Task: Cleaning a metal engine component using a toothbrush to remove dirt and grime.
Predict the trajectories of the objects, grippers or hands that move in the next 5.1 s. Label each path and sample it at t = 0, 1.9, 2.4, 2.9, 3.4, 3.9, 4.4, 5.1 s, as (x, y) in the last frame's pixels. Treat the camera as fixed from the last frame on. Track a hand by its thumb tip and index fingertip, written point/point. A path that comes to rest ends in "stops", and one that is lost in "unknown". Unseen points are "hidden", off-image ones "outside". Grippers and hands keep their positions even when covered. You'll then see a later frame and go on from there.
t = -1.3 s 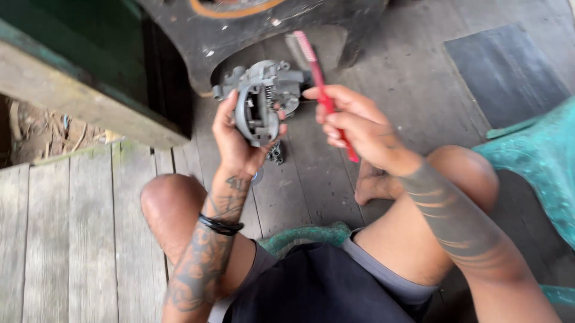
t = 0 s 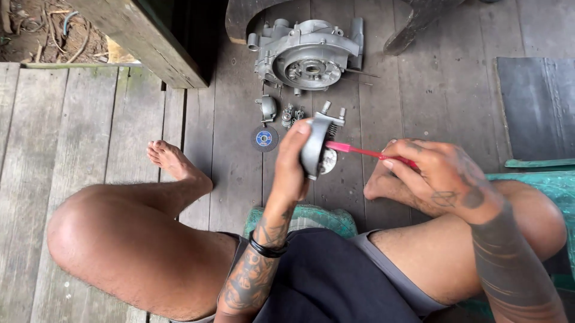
silver metal engine component with spring: (320, 145) (291, 134) (282, 140) (292, 144) (300, 141) (293, 145) (295, 152) (286, 152)
red and pink toothbrush: (370, 153) hidden hidden hidden (359, 155) (336, 154) (320, 168) (330, 180)
left hand: (303, 130)/(321, 122) (270, 117)/(286, 121) (261, 125)/(277, 128) (270, 129)/(288, 131) (275, 126)/(303, 122) (271, 145)/(289, 119) (276, 160)/(292, 126) (266, 159)/(282, 128)
right hand: (392, 165)/(389, 162) (451, 322)/outside unknown

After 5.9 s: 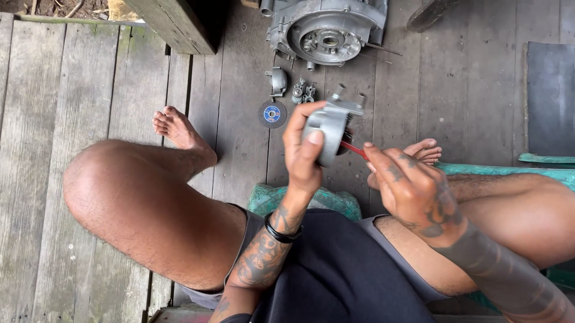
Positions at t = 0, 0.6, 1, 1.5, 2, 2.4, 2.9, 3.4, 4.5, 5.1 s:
silver metal engine component with spring: (329, 128) (308, 123) (289, 117) (326, 132) (287, 126) (307, 129) (305, 132) (285, 123) (280, 129) (282, 132)
red and pink toothbrush: (354, 149) (350, 145) (348, 153) (348, 151) (351, 154) (339, 148) (336, 151) (326, 153) (327, 152) (339, 150)
left hand: (315, 137)/(326, 105) (287, 121)/(307, 98) (259, 110)/(283, 90) (307, 134)/(328, 107) (254, 128)/(281, 96) (284, 127)/(305, 104) (277, 127)/(301, 107) (244, 122)/(267, 102) (243, 135)/(260, 113) (249, 142)/(264, 115)
right hand: (378, 166)/(369, 145) (388, 159)/(375, 139) (380, 172)/(368, 153) (370, 162)/(363, 145) (386, 171)/(379, 152) (374, 163)/(360, 144) (366, 169)/(358, 151) (354, 167)/(343, 157) (352, 169)/(341, 162) (369, 166)/(358, 155)

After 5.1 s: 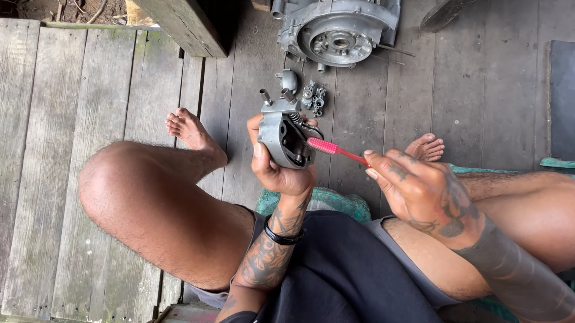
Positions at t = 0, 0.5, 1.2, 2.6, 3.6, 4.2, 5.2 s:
silver metal engine component with spring: (287, 135) (292, 136) (294, 137) (298, 133) (306, 140) (297, 134) (332, 137)
red and pink toothbrush: (344, 153) (340, 167) (342, 171) (340, 182) (349, 180) (355, 167) (368, 136)
left hand: (255, 144)/(270, 118) (263, 147)/(278, 119) (264, 146)/(282, 119) (264, 133)/(283, 106) (271, 143)/(298, 119) (261, 133)/(292, 105) (313, 149)/(319, 118)
right hand: (375, 168)/(364, 158) (370, 186)/(362, 166) (372, 192)/(362, 172) (378, 207)/(348, 181) (396, 202)/(360, 173) (401, 185)/(366, 164) (406, 167)/(380, 134)

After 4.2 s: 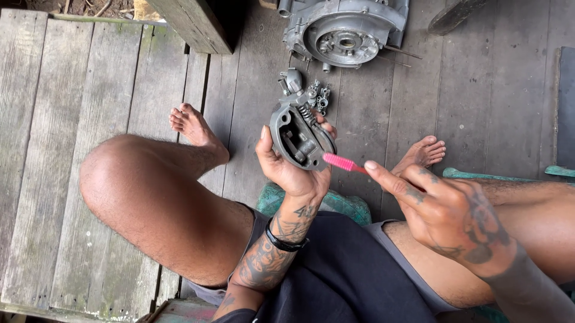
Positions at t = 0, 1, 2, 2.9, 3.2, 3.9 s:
silver metal engine component with spring: (300, 133) (336, 137) (343, 133) (333, 132) stops
red and pink toothbrush: (358, 168) (372, 137) (376, 160) (425, 108) (427, 103) (400, 126)
left hand: (264, 132)/(296, 104) (316, 148)/(322, 117) (326, 114)/(341, 109) (318, 110)/(334, 106) stops
right hand: (403, 187)/(369, 165) (409, 168)/(384, 136) (408, 158)/(385, 149) (460, 109)/(442, 100) (461, 109)/(447, 95) (431, 122)/(417, 111)

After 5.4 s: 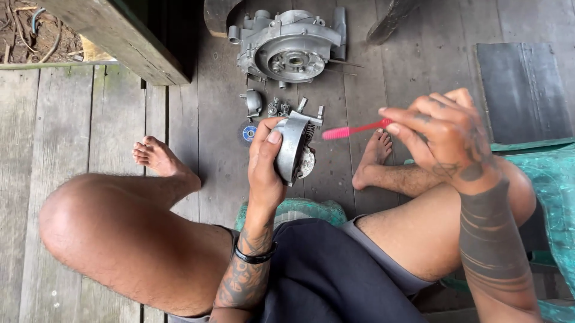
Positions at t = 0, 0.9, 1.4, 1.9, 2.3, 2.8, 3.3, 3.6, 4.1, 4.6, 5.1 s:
silver metal engine component with spring: (296, 146) (296, 150) (297, 152) (302, 149) (304, 149) (308, 163) (312, 183) (311, 181) (300, 157) (293, 156) (285, 153)
red and pink toothbrush: (361, 128) (364, 128) (352, 144) (399, 99) (371, 127) (402, 97) (382, 139) (378, 135) (339, 136) (342, 135) (345, 133)
left hand: (274, 137)/(290, 122) (270, 134)/(295, 123) (268, 132)/(298, 129) (269, 134)/(313, 129) (270, 133)/(313, 127) (289, 163)/(307, 135) (302, 197)/(322, 164) (300, 193)/(321, 163) (310, 165)/(298, 140) (293, 163)/(284, 139) (279, 157)/(276, 134)
right hand: (390, 126)/(382, 113) (393, 123)/(390, 116) (381, 131)/(377, 122) (420, 101)/(423, 88) (395, 122)/(396, 109) (422, 108)/(418, 102) (394, 132)/(379, 132) (392, 127)/(377, 130) (340, 162)/(359, 136) (368, 139)/(365, 131) (372, 137)/(371, 124)

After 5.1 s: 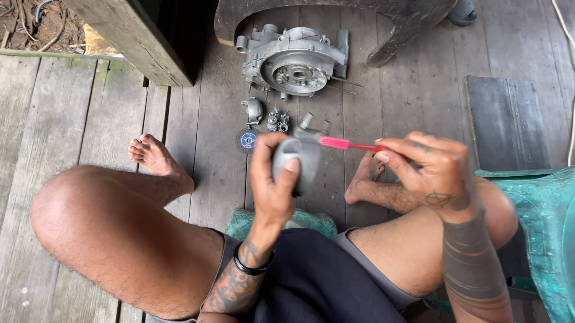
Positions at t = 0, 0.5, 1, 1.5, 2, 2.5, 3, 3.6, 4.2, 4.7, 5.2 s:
silver metal engine component with spring: (298, 161) (298, 161) (273, 140) (307, 144) (302, 151) (311, 149) (272, 113) (294, 59) (302, 49) (302, 44) (289, 38)
red and pink toothbrush: (356, 146) (353, 146) (360, 138) (332, 158) (366, 121) (353, 134) (353, 81) (350, 34) (353, 18) (347, 27) outside
left hand: (293, 164)/(290, 142) (297, 162)/(297, 142) (250, 131)/(259, 119) (285, 132)/(299, 124) (283, 136)/(308, 130) (290, 122)/(325, 124) (259, 71)/(292, 79) (286, 11)/(309, 20) (297, 5)/(314, 7) outside/(312, 4) outside/(300, 1)
right hand: (382, 152)/(382, 140) (372, 149)/(370, 144) (380, 141)/(374, 141) (342, 148)/(352, 149) (374, 116)/(393, 116) (358, 131)/(378, 127) (358, 80)/(384, 69) (356, 25)/(373, 33) (360, 9)/(378, 18) (357, 22)/(374, 25) outside

